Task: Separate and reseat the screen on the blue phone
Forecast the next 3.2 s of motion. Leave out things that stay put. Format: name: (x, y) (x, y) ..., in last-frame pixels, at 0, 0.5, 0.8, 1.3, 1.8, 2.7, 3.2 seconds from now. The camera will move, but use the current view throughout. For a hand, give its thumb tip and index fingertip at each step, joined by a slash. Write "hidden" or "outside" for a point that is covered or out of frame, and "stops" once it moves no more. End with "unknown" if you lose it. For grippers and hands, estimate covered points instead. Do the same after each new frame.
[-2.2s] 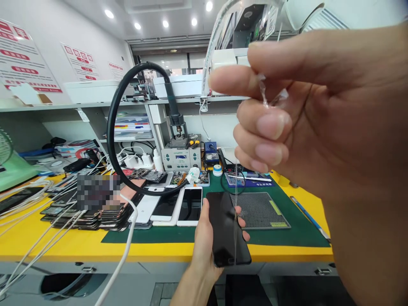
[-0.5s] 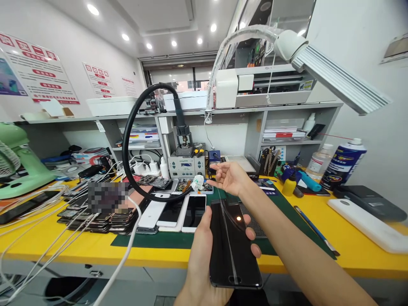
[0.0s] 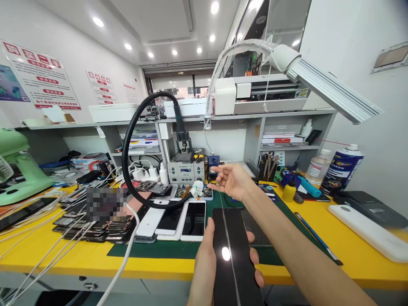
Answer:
dark smartphone: (234, 257) (235, 259) (234, 260) (233, 257) (232, 253) (229, 253) (224, 258)
clear tape strip: (226, 234) (232, 229) (230, 227) (230, 226) (232, 225) (224, 220) (220, 221)
left hand: (212, 216)/(256, 237) (212, 226)/(257, 249) (241, 257)/(253, 249) (250, 276)/(250, 246) (245, 266)/(245, 240) (233, 238)/(243, 240) (228, 227)/(232, 245)
right hand: (219, 162)/(214, 167) (224, 159)/(214, 160) (222, 161)/(214, 162) (222, 159)/(213, 159) (221, 155)/(212, 157) (207, 155)/(199, 160) (208, 157)/(200, 162)

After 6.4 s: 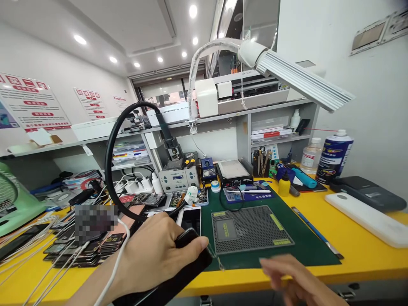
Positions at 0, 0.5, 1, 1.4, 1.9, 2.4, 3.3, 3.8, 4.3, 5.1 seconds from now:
dark smartphone: (175, 276) (188, 281) (194, 286) (203, 293) (207, 305) outside (220, 290) (227, 281) (234, 273) (236, 251)
clear tape strip: (215, 258) (222, 270) (227, 272) (234, 265) (219, 280) (220, 302) (224, 270) (234, 254) (236, 234) (232, 230)
left hand: (202, 238)/(164, 251) (205, 250)/(169, 267) (207, 259)/(171, 271) (216, 275)/(180, 287) (208, 280)/(186, 295) (210, 282)/(187, 301) (216, 267)/(211, 286) unknown

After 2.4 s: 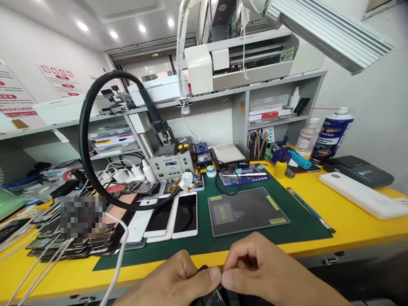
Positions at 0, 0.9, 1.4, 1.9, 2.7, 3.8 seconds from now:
dark smartphone: (214, 296) (220, 274) (227, 265) (233, 256) (235, 235) (215, 185)
clear tape strip: (221, 287) (224, 255) (234, 239) (235, 218) (231, 214) (216, 183)
left hand: (210, 268)/(186, 288) (215, 253)/(210, 269) unknown
right hand: (222, 296)/(231, 290) (232, 237)/(238, 244) (238, 229)/(241, 232) (239, 189)/(237, 187) (227, 198)/(226, 208) (216, 163)/(212, 164)

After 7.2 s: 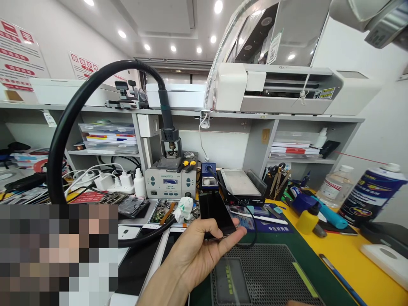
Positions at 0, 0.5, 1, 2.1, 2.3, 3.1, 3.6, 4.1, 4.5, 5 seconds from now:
dark smartphone: (217, 214) (219, 217) (227, 222) hidden hidden (246, 218) (245, 220) (241, 216) (240, 216) (244, 215)
clear tape strip: hidden hidden (269, 224) (221, 233) (231, 235) (247, 215) (241, 217) (237, 214) (237, 212) (241, 207)
left hand: (222, 235)/(216, 220) (225, 239)/(227, 220) (233, 255)/(239, 224) unknown

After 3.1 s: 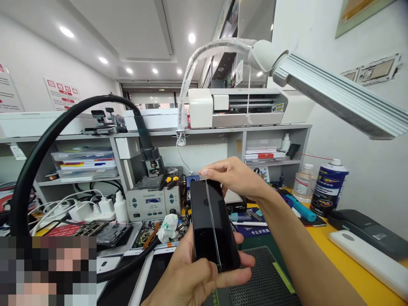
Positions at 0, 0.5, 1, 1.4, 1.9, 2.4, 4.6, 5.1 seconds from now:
dark smartphone: (212, 225) (210, 227) (208, 224) (210, 225) (214, 223) (212, 224) (186, 223) (190, 221)
clear tape strip: (212, 223) (206, 225) (205, 223) (207, 221) (210, 216) (207, 215) hidden (277, 270)
left hand: (227, 268)/(225, 222) (220, 268)/(226, 233) (217, 271)/(228, 232) (224, 267)/(223, 231) (226, 248)/(226, 234) (220, 233)/(227, 236) (177, 223)/(196, 216) (204, 247)/(204, 238)
right hand: (202, 173)/(199, 183) (195, 174)/(191, 181) (194, 177)/(191, 185) (195, 176)/(193, 184) (200, 172)/(199, 180) (200, 174)/(198, 182) unknown

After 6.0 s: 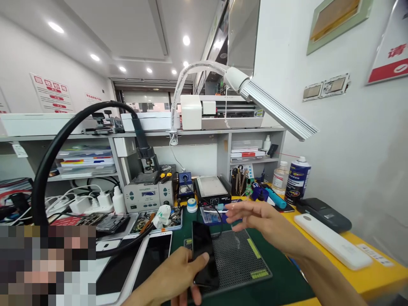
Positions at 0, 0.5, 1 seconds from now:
dark smartphone: (204, 254) (199, 267) (199, 267)
clear tape strip: (236, 238) (206, 241) (200, 237)
left hand: (211, 255)/(200, 271) (210, 243)/(207, 257) (200, 238)/(199, 243)
right hand: (243, 220)/(225, 209) (219, 232)/(206, 217) (212, 268)/(192, 257)

